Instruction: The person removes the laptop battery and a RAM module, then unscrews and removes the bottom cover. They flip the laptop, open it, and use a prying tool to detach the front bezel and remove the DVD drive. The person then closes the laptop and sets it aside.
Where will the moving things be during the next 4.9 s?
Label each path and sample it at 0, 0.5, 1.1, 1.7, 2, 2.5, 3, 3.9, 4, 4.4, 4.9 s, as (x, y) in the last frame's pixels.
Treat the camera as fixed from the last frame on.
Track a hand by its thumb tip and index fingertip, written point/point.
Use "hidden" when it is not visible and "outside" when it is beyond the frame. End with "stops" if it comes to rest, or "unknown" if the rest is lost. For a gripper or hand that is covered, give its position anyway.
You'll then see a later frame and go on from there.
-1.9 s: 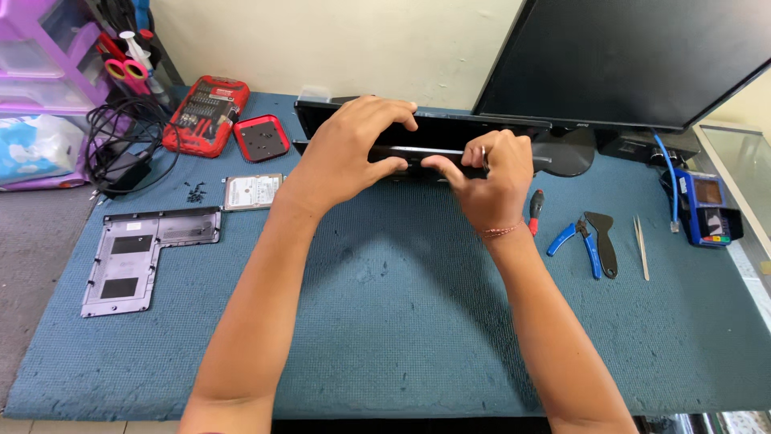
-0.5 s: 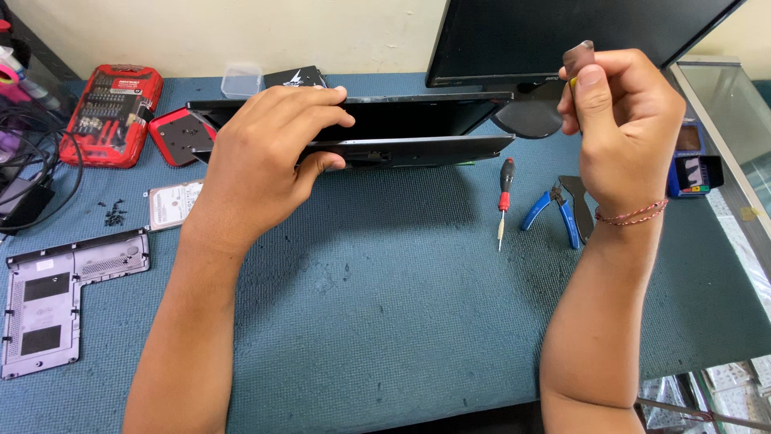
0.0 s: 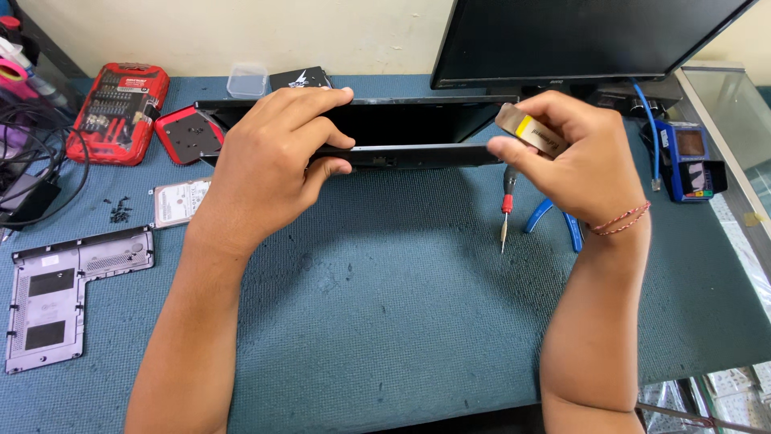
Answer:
black laptop: (367, 141) (363, 142) (365, 139) (364, 135) (360, 132) (361, 132) (357, 127) (358, 129) (358, 130) (360, 130) (346, 127)
small metal prying tool with yellow band: (530, 130) (496, 146) hidden hidden hidden (404, 133) (400, 129) (386, 131) (384, 132) hidden hidden
left hand: (347, 156)/(340, 146) (347, 156)/(331, 151) (347, 154)/(331, 144) (344, 152)/(330, 144) (343, 144)/(329, 137) (341, 150)/(332, 136) (340, 143)/(331, 128) (342, 145)/(333, 132) (341, 146)/(332, 132) (342, 146)/(333, 132) (326, 158)/(273, 119)
right hand: (492, 144)/(504, 127) (469, 153)/(475, 152) (437, 141)/(430, 138) (459, 137)/(431, 143) (452, 130)/(437, 141) (414, 129)/(439, 137) (406, 121)/(435, 137) (390, 125)/(413, 130) stops

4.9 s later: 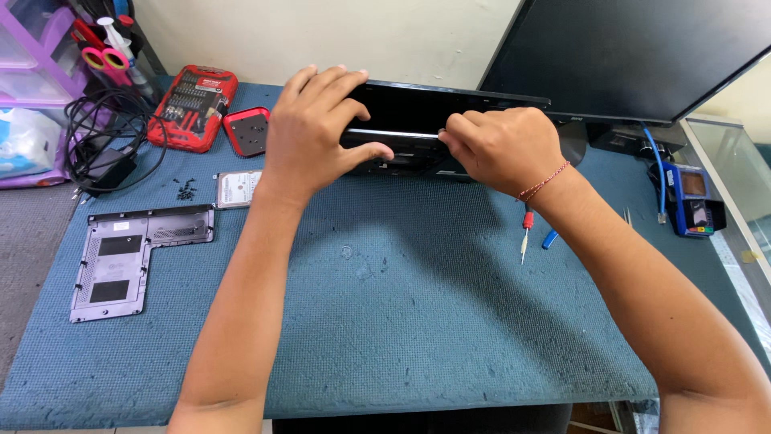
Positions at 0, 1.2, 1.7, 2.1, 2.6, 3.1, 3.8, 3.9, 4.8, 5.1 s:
black laptop: (416, 130) (402, 130) (404, 129) (405, 127) (408, 127) (408, 127) (409, 129) (408, 128) (394, 121) (418, 122)
small metal prying tool with yellow band: hidden hidden hidden hidden hidden hidden hidden hidden (432, 76) (542, 97)
left hand: (399, 153)/(360, 117) (375, 145)/(347, 112) (346, 132)/(346, 110) (334, 109)/(330, 103) (354, 137)/(312, 92) (341, 121)/(314, 93) (332, 118)/(312, 94) (329, 115)/(311, 91) (356, 121)/(317, 100) (342, 115)/(324, 94)
right hand: (445, 131)/(467, 135) (385, 132)/(401, 133) (381, 126)/(400, 128) (382, 111)/(400, 121) (347, 115)/(353, 124) (325, 114)/(331, 117) (312, 117)/(331, 109) (310, 115)/(332, 111) (440, 78)/(438, 75) (547, 105)/(539, 107)

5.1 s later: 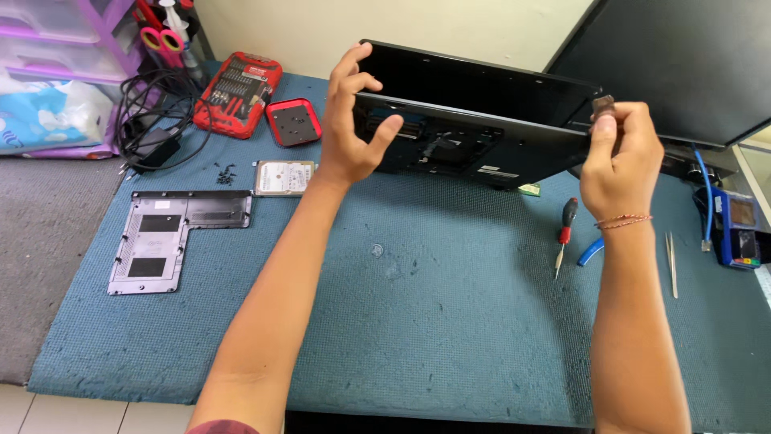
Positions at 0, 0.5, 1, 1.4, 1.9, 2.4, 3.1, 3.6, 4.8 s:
black laptop: (470, 125) (482, 124) (486, 120) (487, 118) (480, 117) (484, 122) (476, 124) (476, 122) (470, 124)
small metal prying tool with yellow band: (602, 110) (617, 127) (614, 143) (614, 146) (599, 131) (531, 130) (522, 123) (515, 122) hidden
left hand: (396, 113)/(380, 90) (380, 96)/(384, 63) (385, 93)/(387, 73) (389, 92)/(394, 72) (461, 125)/(469, 111) (468, 116)/(473, 113) (450, 148)/(465, 116) (448, 148)/(464, 111) (474, 143)/(468, 118)
right hand: (608, 119)/(598, 120) (616, 130)/(609, 133) (620, 141)/(616, 139) (627, 147)/(620, 146) (607, 141)/(607, 132) (545, 133)/(542, 125) (534, 128)/(532, 118) (530, 126)/(526, 114) (511, 122)/(526, 131)

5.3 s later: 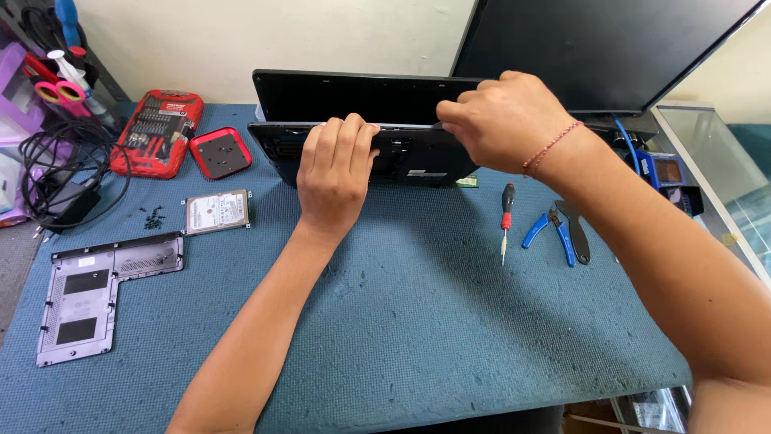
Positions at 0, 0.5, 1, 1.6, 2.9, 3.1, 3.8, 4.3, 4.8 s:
black laptop: (379, 131) (382, 132) (381, 134) (384, 132) (386, 132) (381, 136) (390, 139) (405, 136) (403, 137)
small metal prying tool with yellow band: (440, 125) (464, 126) (466, 129) (505, 126) (503, 131) (503, 134) (517, 154) (502, 170) (509, 179)
left hand: (378, 145)/(369, 122) (378, 145)/(371, 124) (377, 146)/(375, 125) (382, 145)/(379, 127) (376, 138)/(389, 128) (438, 173)/(437, 136) (476, 143)/(473, 136) (477, 155)/(472, 139) (472, 149)/(474, 138)
right hand: (448, 125)/(461, 125) (473, 124)/(481, 123) (473, 129)/(481, 134) (509, 125)/(516, 128) (495, 130)/(500, 135) (494, 134)/(506, 138) (517, 157)/(511, 154) (498, 175)/(495, 171) (483, 176)/(505, 152)

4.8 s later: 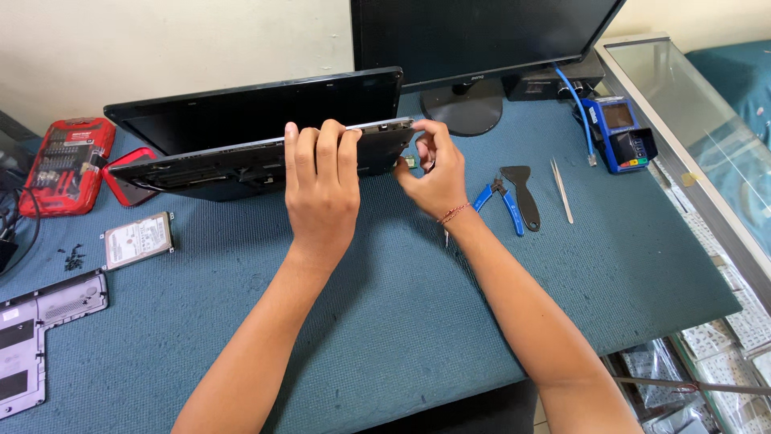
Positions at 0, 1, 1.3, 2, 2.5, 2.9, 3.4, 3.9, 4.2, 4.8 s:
black laptop: (263, 142) (262, 138) (263, 139) (260, 141) (258, 141) (259, 143) (264, 138) (264, 139) (266, 142) (336, 136)
silver DVD drive: hidden hidden hidden (409, 140) (420, 137) (448, 135) (504, 118) (487, 135) (502, 140) (590, 206)
left hand: (349, 141)/(349, 129) (342, 141)/(353, 118) (352, 149)/(354, 124) (357, 150)/(352, 130) (356, 148)/(351, 124) (358, 147)/(353, 122) (365, 148)/(359, 122) stops
right hand: (398, 161)/(413, 133) (400, 153)/(407, 138) (404, 148)/(408, 137) (406, 147)/(412, 122) (429, 140)/(442, 112) (470, 133)/(484, 117) (538, 114)/(549, 103) (522, 120)/(528, 108) (542, 125)/(542, 117) (619, 186)/(618, 192)

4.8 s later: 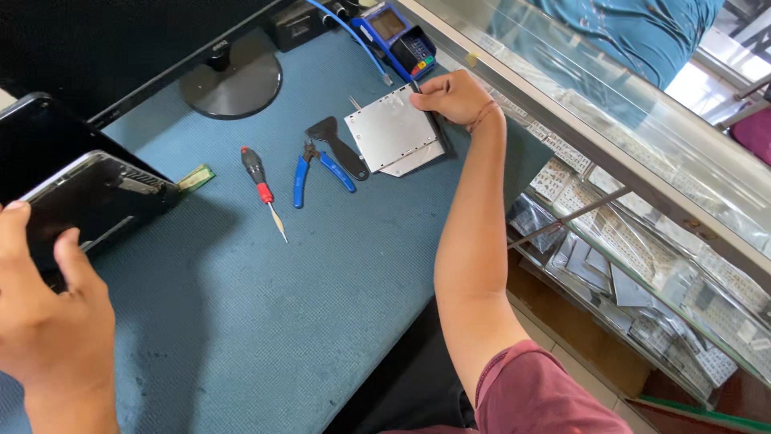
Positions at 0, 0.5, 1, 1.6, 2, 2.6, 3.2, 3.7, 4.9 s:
black laptop: outside (67, 190) outside outside outside outside outside outside outside
small metal prying tool with yellow band: hidden (395, 74) (249, 149) (210, 182) (207, 188) (19, 216) outside outside outside
right hand: (410, 99)/(414, 104) (372, 72)/(381, 82) (257, 163)/(236, 146) (210, 188)/(201, 178) (191, 194)/(182, 188) (16, 219)/outside outside outside outside

